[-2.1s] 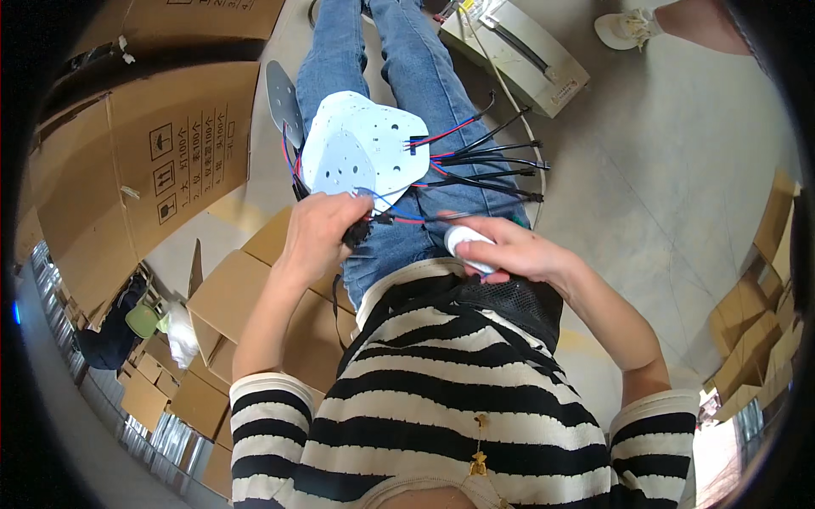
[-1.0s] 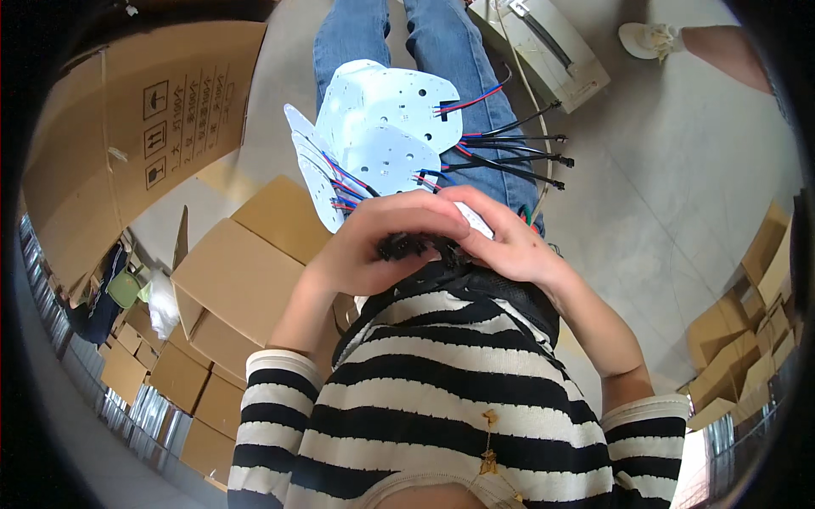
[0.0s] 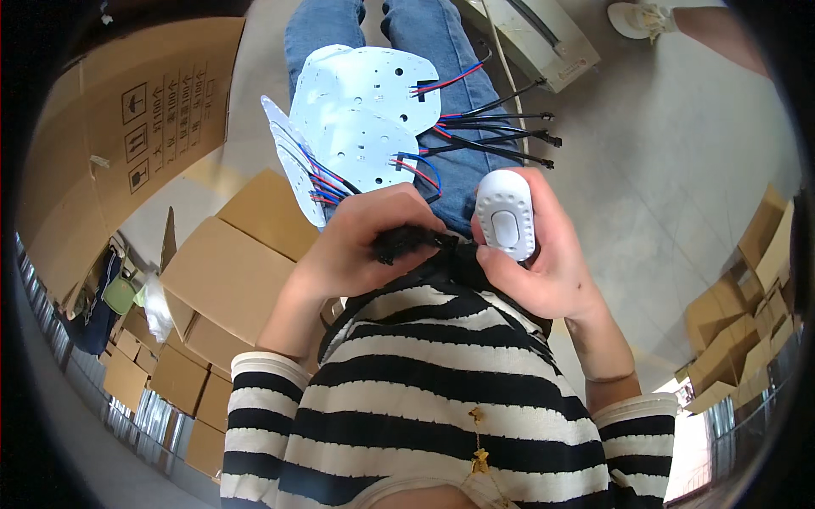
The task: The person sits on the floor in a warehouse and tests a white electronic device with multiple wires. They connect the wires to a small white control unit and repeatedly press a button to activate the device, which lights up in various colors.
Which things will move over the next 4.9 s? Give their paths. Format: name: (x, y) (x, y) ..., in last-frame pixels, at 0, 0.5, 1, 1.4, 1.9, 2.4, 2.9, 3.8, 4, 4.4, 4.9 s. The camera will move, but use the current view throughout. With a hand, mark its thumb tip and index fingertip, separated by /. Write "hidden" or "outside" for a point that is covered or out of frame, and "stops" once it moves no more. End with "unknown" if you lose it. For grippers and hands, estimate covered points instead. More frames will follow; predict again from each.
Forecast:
white control unit with button: (504, 216) (490, 214) (506, 212) (496, 216) (495, 230) (539, 216) (553, 178) (630, 155) (642, 170) (577, 182) (618, 174)
bunch of wired white LED boards: (299, 165) (294, 164) (281, 157) (281, 159) (294, 174) (227, 166) (287, 55) (339, 14) (353, 11) (367, 24) (375, 24)
white LED board with wires: (368, 153) (359, 151) (344, 154) (344, 154) (346, 155) hidden hidden hidden hidden hidden hidden
white LED board with wires: hidden hidden hidden hidden hidden hidden hidden (406, 114) (413, 110) (371, 104) (379, 117)
left hand: (428, 252)/(437, 233) (421, 261)/(437, 232) (282, 225)/(283, 208) (337, 261)/(351, 217) (392, 288)/(415, 257) (198, 205)/(193, 188) (443, 73)/(459, 52) (475, 129)/(504, 119) (469, 133)/(501, 122) (504, 164)/(524, 156) (502, 183)/(530, 165)
right hand: (486, 254)/(484, 187) (478, 248)/(478, 187) (502, 242)/(497, 191) (489, 233)/(487, 199) (487, 249)/(486, 216) (531, 240)/(529, 191) (540, 200)/(545, 162) (605, 188)/(598, 116) (614, 209)/(606, 137) (551, 209)/(550, 152) (584, 201)/(593, 149)

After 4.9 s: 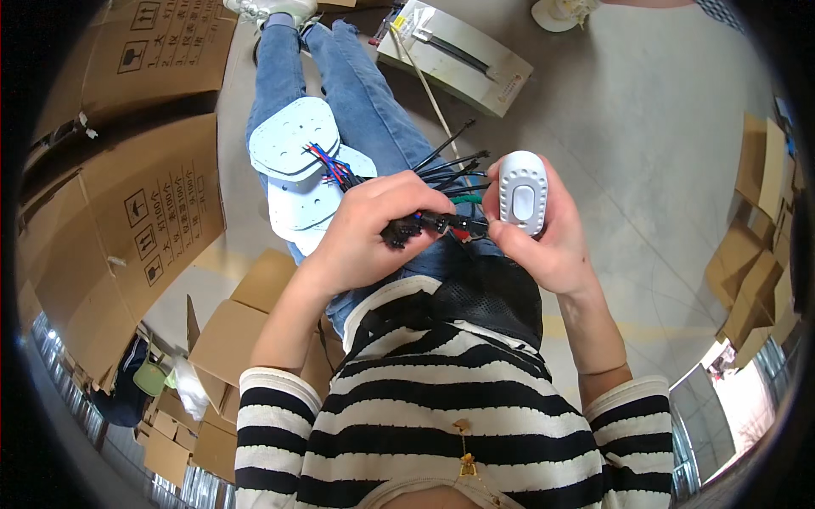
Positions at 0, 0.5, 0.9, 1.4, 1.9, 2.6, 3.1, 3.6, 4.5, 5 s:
white control unit with button: (522, 192) (516, 194) (518, 196) (511, 207) (496, 212) (548, 204) (496, 220) (528, 194) (406, 279) (464, 256)
bunch of wired white LED boards: (294, 140) (302, 136) (285, 145) (269, 175) (249, 164) (292, 166) (210, 273) (276, 229) (265, 234) (266, 235)
left hand: (428, 232)/(444, 212) (426, 235)/(443, 208) (433, 242)/(453, 212) (214, 159)/(240, 138) (151, 180)/(178, 154) (320, 296)/(318, 263) (282, 297)/(289, 264) (402, 213)/(419, 183) (384, 262)/(388, 243) (392, 267)/(398, 257)
right hand: (495, 228)/(493, 179) (493, 229)/(490, 184) (501, 227)/(499, 179) (503, 218)/(493, 193) (488, 227)/(480, 201) (516, 230)/(514, 202) (491, 239)/(489, 200) (513, 219)/(514, 185) (415, 298)/(395, 257) (448, 287)/(438, 243)

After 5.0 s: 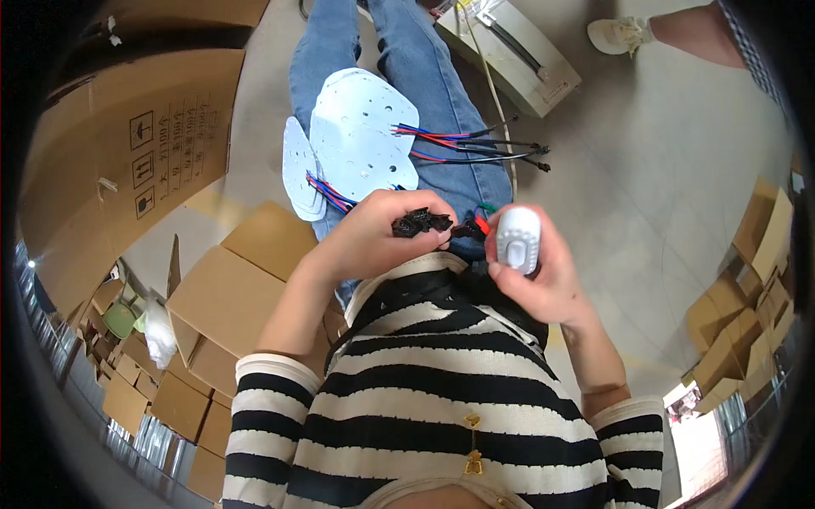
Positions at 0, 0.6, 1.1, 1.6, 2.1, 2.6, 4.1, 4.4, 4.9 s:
white control unit with button: (518, 241) (508, 229) (516, 239) (505, 239) (576, 228) (576, 233) (432, 250) (473, 255) (518, 228)
bunch of wired white LED boards: (303, 172) (316, 168) (302, 155) (306, 172) (303, 180) (305, 133) (319, 128) (313, 141) (331, 151)
white LED board with wires: (369, 160) (381, 165) (368, 170) (368, 170) (319, 185) hidden hidden hidden hidden
white LED board with wires: hidden hidden hidden hidden hidden hidden (383, 138) (387, 147) (388, 168)
left hand: (441, 236)/(449, 228) (439, 250)/(451, 240) (312, 206)/(325, 197) (397, 252)/(414, 227) (164, 271)/(165, 261) (427, 197)/(443, 173) (415, 195)/(428, 161) (426, 211)/(450, 189) (417, 281)/(467, 256)
right hand: (496, 270)/(494, 222) (493, 256)/(492, 206) (512, 266)/(506, 223) (495, 252)/(492, 229) (569, 228)/(558, 217) (569, 237)/(562, 223) (424, 269)/(419, 234) (469, 281)/(463, 224) (503, 267)/(496, 210)

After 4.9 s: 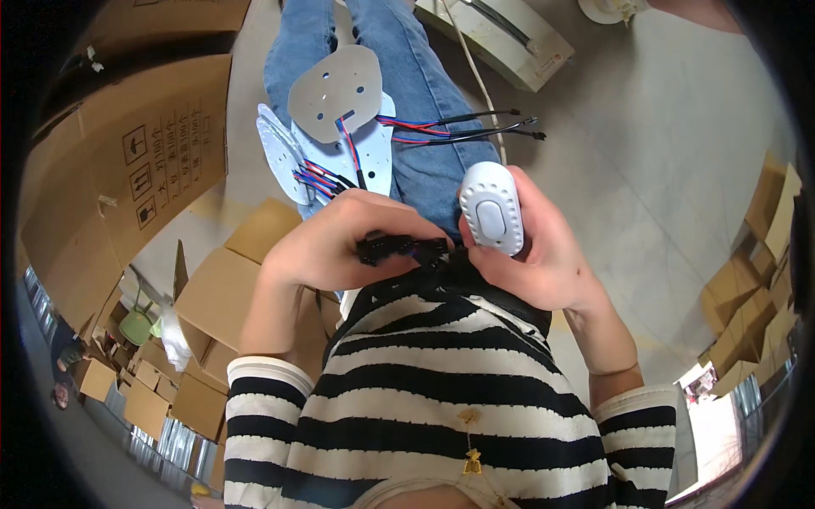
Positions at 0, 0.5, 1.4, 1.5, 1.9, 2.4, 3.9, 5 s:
white control unit with button: (492, 209) (469, 214) (490, 218) (492, 215) (479, 207) (481, 214) (540, 207) (527, 217)
bunch of wired white LED boards: (290, 150) (292, 148) (274, 149) (276, 149) (284, 152) (255, 157) (259, 120) (299, 71)
left hand: (391, 271)/(440, 242) (407, 263)/(434, 239) (218, 177)/(228, 162) (239, 183)/(245, 163) (428, 258)/(439, 225) (96, 231)/(103, 199) (70, 172)/(83, 152) (452, 113)/(452, 110)
right hand: (479, 252)/(465, 191) (463, 248)/(457, 189) (485, 240)/(478, 206) (481, 232)/(481, 206) (466, 220)/(463, 198) (471, 230)/(467, 202) (530, 217)/(526, 200) (514, 235)/(505, 195)

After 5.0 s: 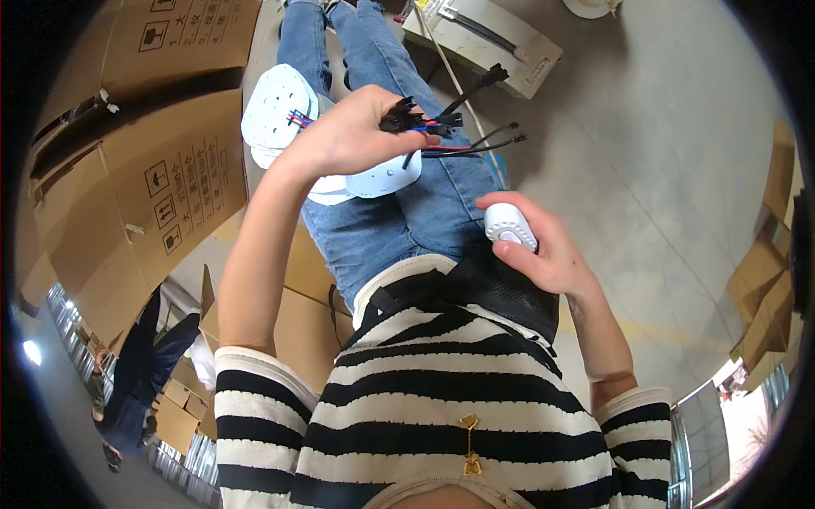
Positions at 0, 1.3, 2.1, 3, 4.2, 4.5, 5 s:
white control unit with button: (509, 228) (479, 195) (438, 211) (513, 197) (502, 207) (508, 226) (517, 210)
bunch of wired white LED boards: (280, 117) (297, 92) (280, 111) (305, 116) (287, 103) (270, 123) (300, 102)
white LED board with wires: hidden (353, 171) (307, 176) (316, 177) (319, 171) (319, 171) hidden
left hand: (423, 136)/(425, 133) (384, 182)/(394, 164) (420, 178)/(429, 140) (413, 228)/(437, 208) (355, 146)/(380, 120) (171, 120)/(221, 108) (355, 188)/(373, 145)
right hand: (497, 247)/(486, 209) (474, 201)/(451, 166) (415, 224)/(411, 183) (494, 246)/(484, 178) (497, 241)/(483, 195) (506, 253)/(493, 215) (505, 219)/(500, 209)

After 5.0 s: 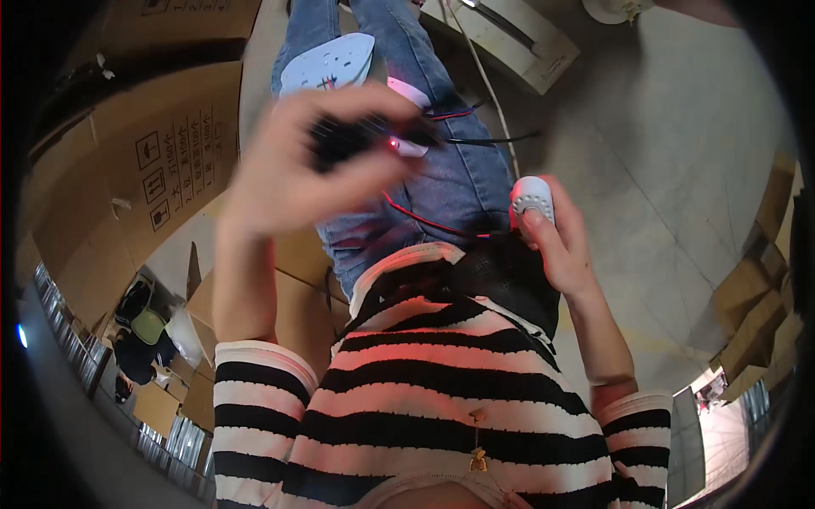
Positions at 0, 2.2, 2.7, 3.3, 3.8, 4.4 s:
white control unit with button: (532, 205) (568, 269) (570, 223) (535, 214) (530, 215) (562, 187)
white LED board with wires: hidden (357, 153) (357, 153) (332, 151) (339, 157) (346, 151)
right hand: (521, 213)/(513, 202) (554, 283)/(567, 255) (559, 236)/(571, 207) (527, 228)/(533, 200) (524, 233)/(527, 200) (543, 213)/(543, 178)

